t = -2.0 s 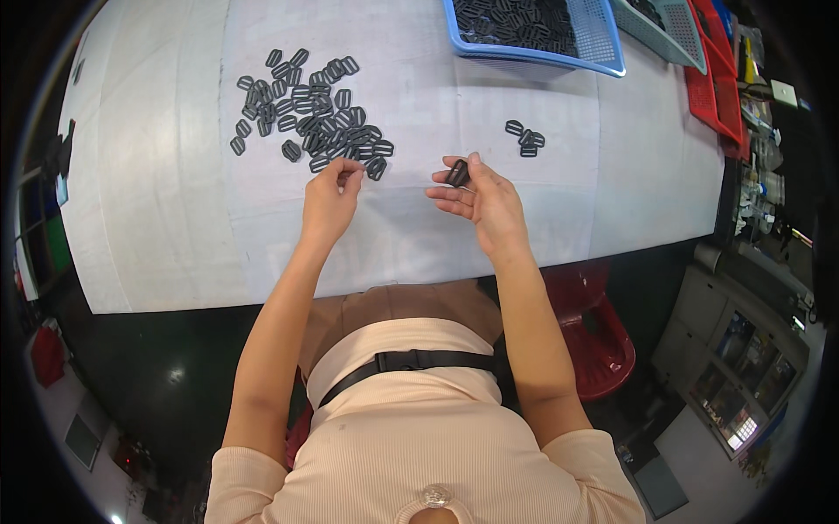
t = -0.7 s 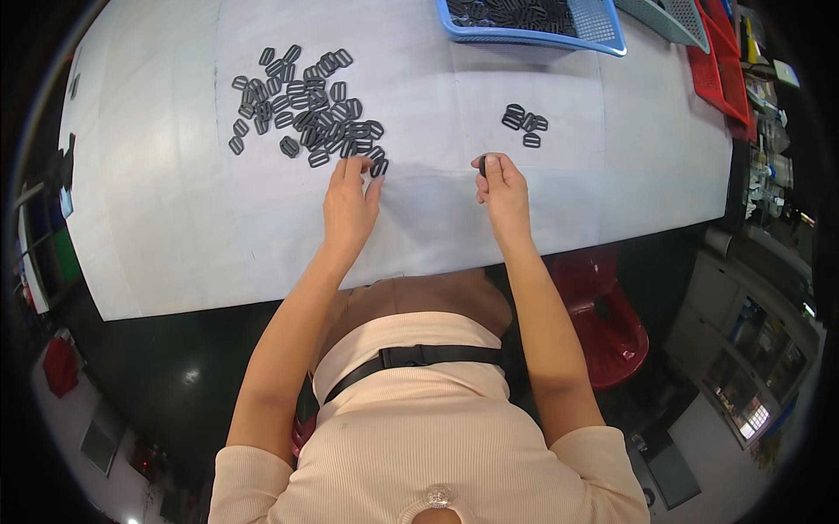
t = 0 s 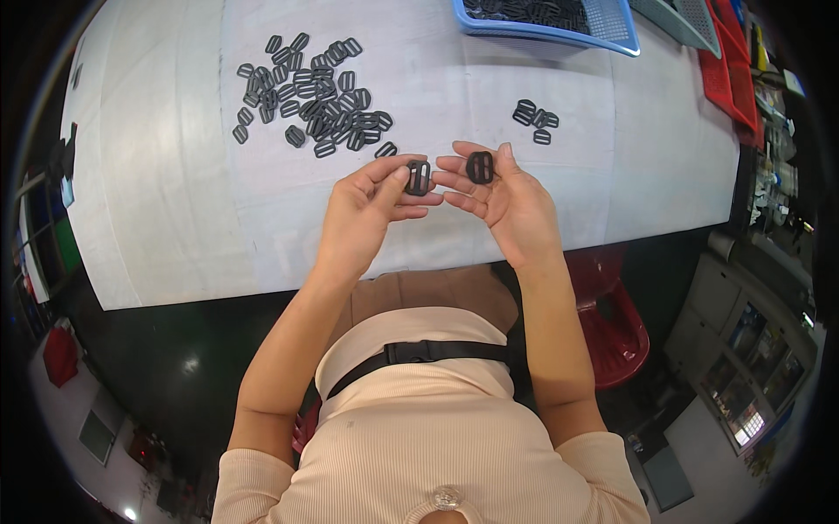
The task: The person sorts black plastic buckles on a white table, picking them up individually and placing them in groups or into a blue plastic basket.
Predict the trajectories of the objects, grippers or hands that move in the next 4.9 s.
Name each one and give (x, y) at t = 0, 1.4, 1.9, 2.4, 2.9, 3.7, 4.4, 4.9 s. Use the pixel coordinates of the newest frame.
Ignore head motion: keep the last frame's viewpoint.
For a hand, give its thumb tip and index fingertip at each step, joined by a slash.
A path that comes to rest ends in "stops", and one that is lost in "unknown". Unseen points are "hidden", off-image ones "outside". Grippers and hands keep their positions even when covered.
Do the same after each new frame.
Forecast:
stack of black plastic buckles: (480, 166) (465, 178) (462, 185) (453, 167) (494, 179) (460, 163) (466, 154) (475, 165)
black plastic buckle: hidden hidden (357, 100) (416, 160) hidden hidden hidden hidden
black plastic buckle: (381, 121) (381, 121) (381, 121) (381, 121) (381, 121) (381, 121) (420, 128) hidden
left hand: (407, 170)/(420, 157) (430, 195)/(417, 171) (369, 120)/(368, 108) (405, 172)/(398, 138) (384, 107)/(383, 93) (426, 162)/(424, 164) (406, 138)/(402, 134) (352, 60)/(341, 48)
right hand: (508, 145)/(459, 149) (431, 159)/(435, 172) (459, 153)/(446, 169) (417, 160)/(421, 157) (493, 139)/(484, 167) (445, 141)/(444, 162) (435, 143)/(434, 147) (470, 126)/(470, 170)

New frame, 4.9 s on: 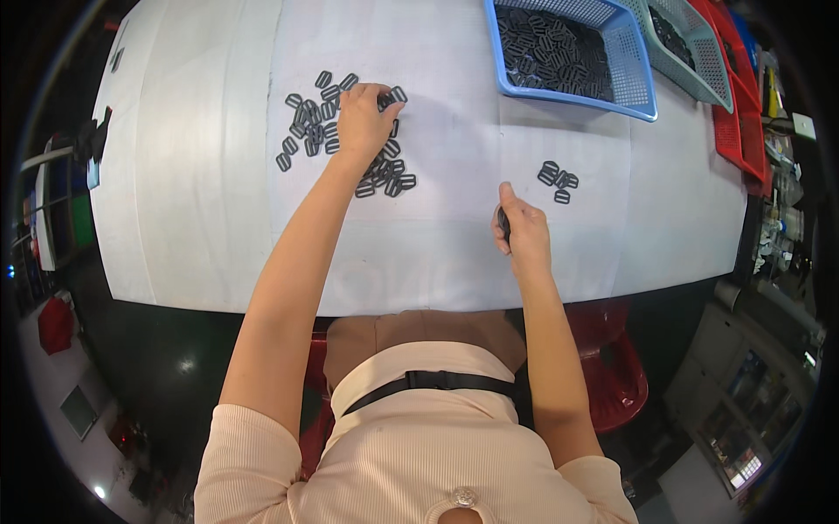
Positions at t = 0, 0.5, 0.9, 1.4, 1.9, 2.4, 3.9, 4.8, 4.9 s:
stack of black plastic buckles: (503, 223) (516, 261) (539, 249) (598, 42) hidden hidden hidden hidden hidden
black plastic buckle: (385, 100) (505, 149) (568, 179) hidden hidden hidden hidden hidden hidden
stack of black plastic buckles: hidden hidden hidden hidden (415, 189) (442, 244) (416, 188) (450, 227) (449, 228)
black plastic buckle: hidden hidden hidden hidden (396, 196) (389, 255) hidden hidden hidden
black plastic buckle: hidden hidden hidden hidden hidden (354, 198) (368, 196) (376, 237) (375, 240)
left hand: (398, 107)/(389, 94) (494, 145)/(490, 138) (492, 154)/(492, 149) (363, 215)/(367, 207) (399, 204)/(393, 191) (386, 224)/(408, 244) (362, 191)/(359, 181) (378, 224)/(397, 220) (384, 236)/(399, 216)
right hand: (503, 187)/(498, 227) (520, 227)/(506, 255) (549, 214)/(532, 240) (572, 23)/(582, 20) (417, 197)/(421, 182) (441, 213)/(434, 244) (405, 199)/(423, 185) (423, 215)/(414, 225) (418, 215)/(412, 222)

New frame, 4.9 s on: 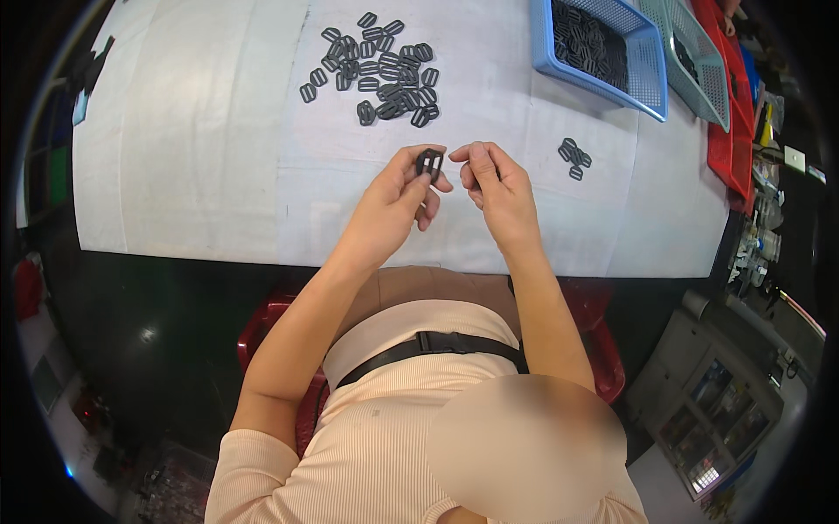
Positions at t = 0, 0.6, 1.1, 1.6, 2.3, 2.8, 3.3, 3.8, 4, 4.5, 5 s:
stack of black plastic buckles: (494, 170) (492, 188) (487, 199) (561, 182) (493, 207) (460, 185) (489, 200) (458, 160) (460, 179) (507, 194) (481, 176)
black plastic buckle: (429, 165) (437, 192) (435, 185) (543, 160) (571, 155) hidden hidden hidden hidden hidden hidden
black plastic buckle: hidden hidden hidden hidden hidden hidden (387, 106) (439, 149) (436, 147) (441, 147) (467, 165)
left hand: (429, 169)/(441, 153) (438, 200)/(446, 172) (424, 174)/(443, 182) (417, 143)/(409, 130) (445, 166)/(453, 170) (437, 175)/(426, 152) (389, 122)/(381, 101) (424, 158)/(430, 155) (429, 181)/(433, 183) (435, 152)/(431, 139) (451, 174)/(446, 159)
right hand: (467, 152)/(454, 161) (457, 170)/(451, 189) (453, 186)/(452, 194) (546, 165)/(539, 173) (489, 176)/(474, 188) (442, 177)/(447, 171) (489, 167)/(478, 172) (437, 149)/(440, 154) (443, 168)/(445, 180) (505, 167)/(488, 191) (468, 165)/(464, 166)

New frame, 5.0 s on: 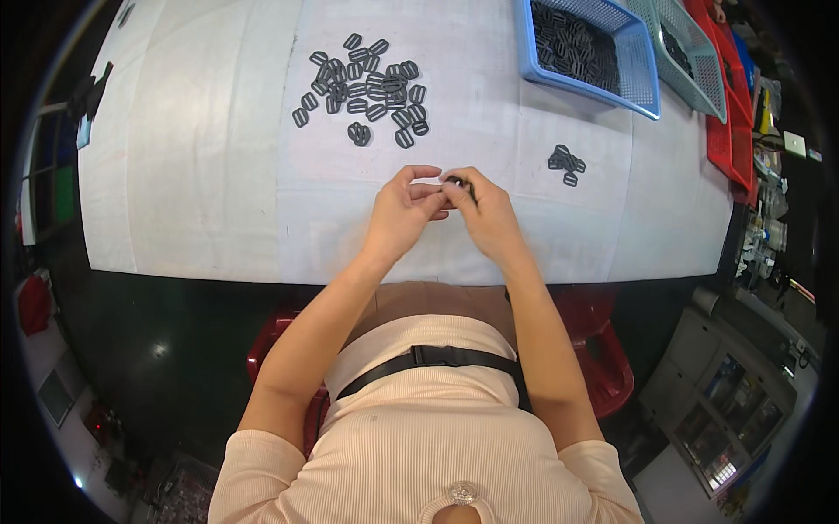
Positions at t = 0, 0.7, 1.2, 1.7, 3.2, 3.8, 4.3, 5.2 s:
stack of black plastic buckles: (469, 191) (465, 213) (478, 218) (457, 171) (625, 41) hidden hidden hidden
black plastic buckle: (404, 138) (404, 138) (401, 138) (456, 156) hidden hidden hidden hidden
small black plastic buckle: hidden hidden hidden hidden hidden (419, 132) (610, 192) (622, 199)
black plastic buckle: (358, 134) (358, 134) (358, 134) (358, 134) (358, 134) (358, 134) (358, 134) (451, 160)
left hand: (440, 191)/(436, 176) (436, 207)/(442, 200) (412, 151)/(406, 139) (435, 163)/(436, 162) (415, 183)/(417, 184) (342, 140)/(336, 132) (340, 143)/(329, 128) (443, 168)/(436, 144)
right hand: (455, 181)/(453, 181) (454, 191)/(454, 204) (462, 179)/(452, 192) (448, 156)/(455, 165) (608, 27)/(622, 32) (409, 141)/(428, 131) (612, 193)/(612, 195) (478, 167)/(472, 155)

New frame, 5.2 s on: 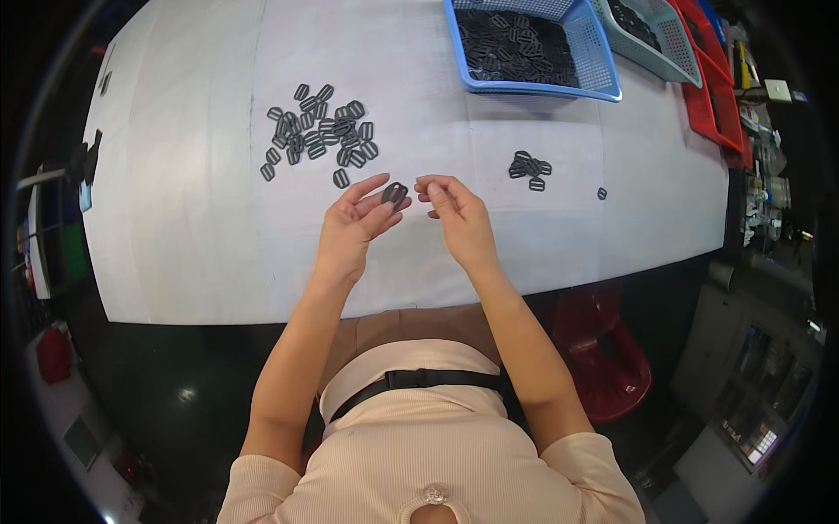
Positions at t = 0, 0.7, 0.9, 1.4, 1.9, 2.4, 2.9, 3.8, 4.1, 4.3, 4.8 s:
black plastic buckle: (395, 195) (543, 168) (549, 158) stops
black plastic buckle: (341, 178) (341, 178) (348, 177) (397, 191) (412, 203) hidden hidden hidden hidden hidden hidden
stack of black plastic buckles: hidden hidden hidden hidden hidden (440, 208) (449, 211) (466, 217) (446, 216) (435, 192) (477, 186)
black plastic buckle: hidden hidden hidden hidden hidden (334, 151) (399, 189) hidden hidden hidden hidden
black plastic buckle: hidden hidden hidden hidden hidden hidden hidden (364, 152) (401, 175) (414, 182) hidden
left hand: (390, 203)/(385, 179) (340, 187)/(328, 175) (342, 185)/(333, 180) (388, 192)/(384, 183) (396, 204)/(390, 197) (346, 158)/(330, 146) (393, 185)/(400, 177) (372, 172)/(368, 151) (390, 172)/(391, 166) (399, 186)/(403, 183) (393, 163)/(383, 145)
right hand: (426, 195)/(421, 184) (549, 158)/(544, 164) (553, 167)/(565, 159) (437, 198)/(431, 191) (425, 189)/(409, 196) (439, 181)/(433, 207) (418, 182)/(417, 190) (458, 191)/(452, 209) (435, 185)/(431, 192) (411, 182)/(420, 174) (479, 156)/(474, 185)

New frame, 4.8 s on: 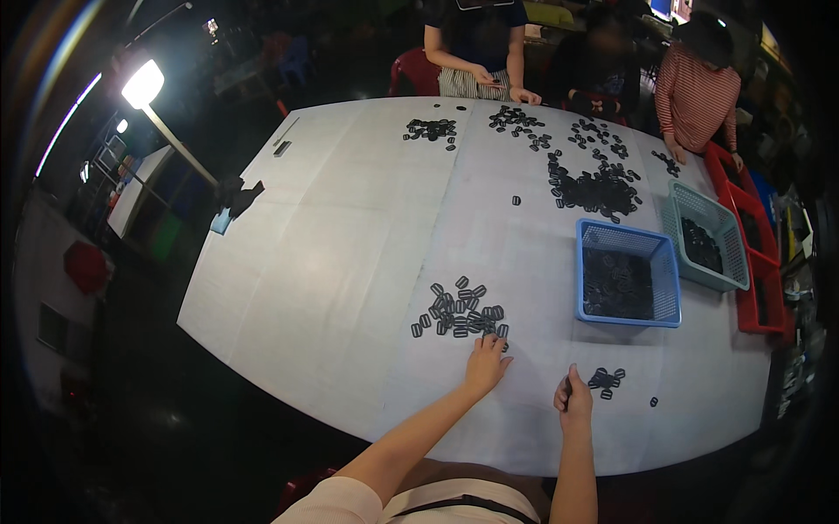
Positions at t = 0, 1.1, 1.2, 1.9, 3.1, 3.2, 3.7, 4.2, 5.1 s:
stack of black plastic buckles: (568, 388) (538, 391) (538, 393) (555, 403) (550, 399) (552, 398) (564, 413) (569, 403) (642, 278)
black plastic buckle: (502, 346) (522, 389) (526, 386) hidden hidden hidden hidden hidden hidden
black plastic buckle: hidden hidden hidden (528, 351) (540, 365) (540, 365) (531, 366) (540, 371) hidden
black plastic buckle: hidden hidden hidden (521, 362) (535, 384) stops
left hand: (509, 358)/(507, 342) (514, 385)/(518, 387) (515, 387)/(519, 388) (516, 377)/(524, 349) (529, 396)/(524, 388) (532, 402)/(527, 395) (531, 368)/(530, 355) (540, 370)/(537, 371) (515, 385)/(518, 383)
right hand: (575, 366)/(565, 387) (532, 375)/(522, 387) (532, 376)/(523, 387) (559, 380)/(549, 386) (537, 382)/(538, 392) (541, 379)/(538, 396) (565, 396)/(558, 405) (563, 386)/(557, 389) (637, 278)/(650, 275)

